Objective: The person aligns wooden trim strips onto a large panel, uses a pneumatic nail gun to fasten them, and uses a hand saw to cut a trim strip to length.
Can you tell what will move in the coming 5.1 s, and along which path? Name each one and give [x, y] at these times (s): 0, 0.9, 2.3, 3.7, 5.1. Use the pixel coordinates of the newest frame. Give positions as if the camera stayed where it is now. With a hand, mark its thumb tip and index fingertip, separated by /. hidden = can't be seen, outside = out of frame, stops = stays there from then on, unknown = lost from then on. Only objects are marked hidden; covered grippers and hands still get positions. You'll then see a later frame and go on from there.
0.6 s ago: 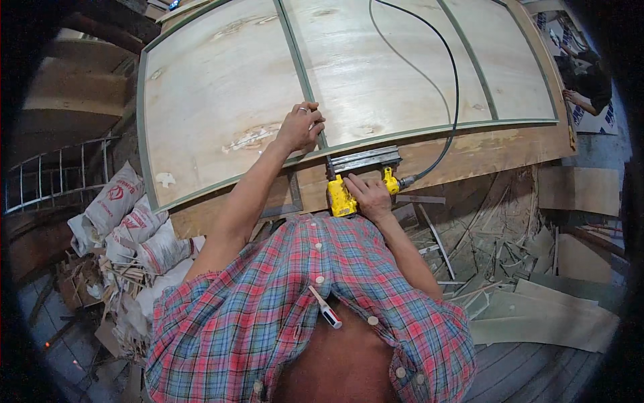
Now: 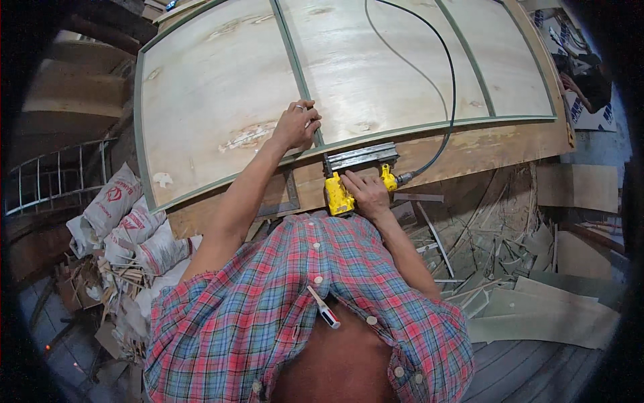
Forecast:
yellow pneumatic nail gun with air hose: [356, 177] [358, 176] [358, 175] [394, 193] [461, 151]
left hand: [318, 122]/[316, 116] [317, 121]/[316, 115] [318, 122]/[315, 115] [316, 116]/[302, 101] [307, 119]/[297, 114]
right hand: [352, 187]/[345, 174] [357, 185]/[348, 173] [357, 184]/[347, 172] [392, 199]/[384, 186] [450, 161]/[452, 150]

